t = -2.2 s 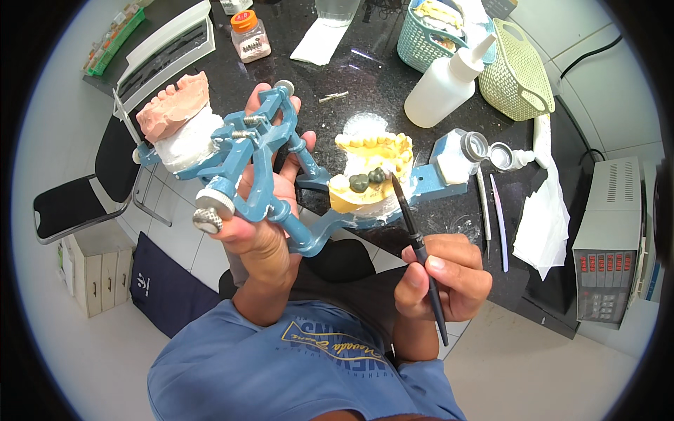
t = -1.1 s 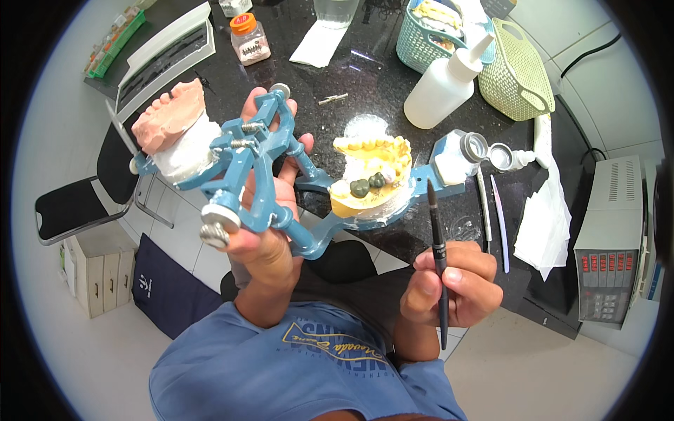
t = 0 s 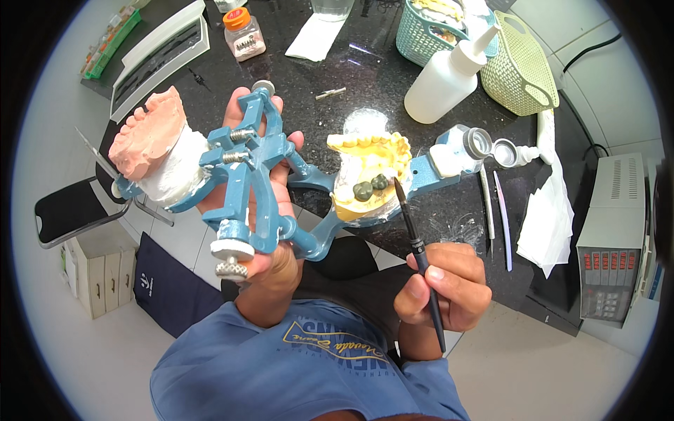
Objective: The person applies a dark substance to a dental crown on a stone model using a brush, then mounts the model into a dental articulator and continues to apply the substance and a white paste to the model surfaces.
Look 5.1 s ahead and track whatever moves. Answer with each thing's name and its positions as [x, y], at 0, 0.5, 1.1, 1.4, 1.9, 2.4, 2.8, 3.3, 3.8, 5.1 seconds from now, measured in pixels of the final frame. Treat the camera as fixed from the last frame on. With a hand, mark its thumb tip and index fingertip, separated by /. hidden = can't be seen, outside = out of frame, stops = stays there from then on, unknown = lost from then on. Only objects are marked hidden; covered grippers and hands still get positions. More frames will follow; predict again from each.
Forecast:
black fine-tipped brush: [421, 261] [421, 260] [423, 259] [426, 259] [423, 259] [419, 258] [419, 258] [432, 272] [518, 299] [505, 301]
right hand: [401, 266]/[433, 270] [402, 265]/[432, 268] [403, 265]/[435, 268] [405, 266]/[438, 268] [405, 266]/[438, 268] [400, 263]/[432, 269] [403, 269]/[435, 268] [416, 292]/[452, 278] [518, 278]/[518, 271] [497, 292]/[504, 288]

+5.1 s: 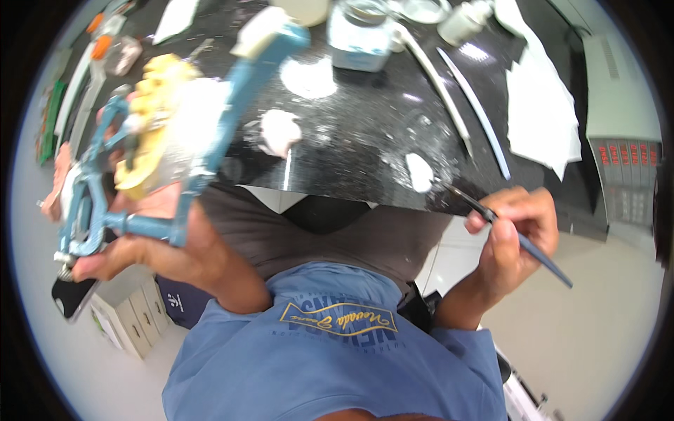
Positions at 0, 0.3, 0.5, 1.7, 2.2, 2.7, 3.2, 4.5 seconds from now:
blue dental articulator with stone models: [142, 163] [158, 179] [144, 189] [138, 193] stops
black fine-tipped brush: [511, 232] [404, 229] [342, 227] [329, 218] [328, 218] [330, 217] [332, 216] hidden
left hand: [77, 295]/[73, 155] [122, 312]/[97, 146] [134, 326]/[99, 147] [155, 333]/[100, 146] [154, 336]/[99, 144] [155, 332]/[96, 150] [154, 329]/[97, 148] [151, 337]/[100, 143]
right hand: [496, 220]/[507, 212] [410, 269]/[443, 230] [327, 268]/[376, 223] [312, 231]/[346, 221] [311, 231]/[346, 222] [313, 227]/[346, 220] [314, 226]/[348, 219] unknown

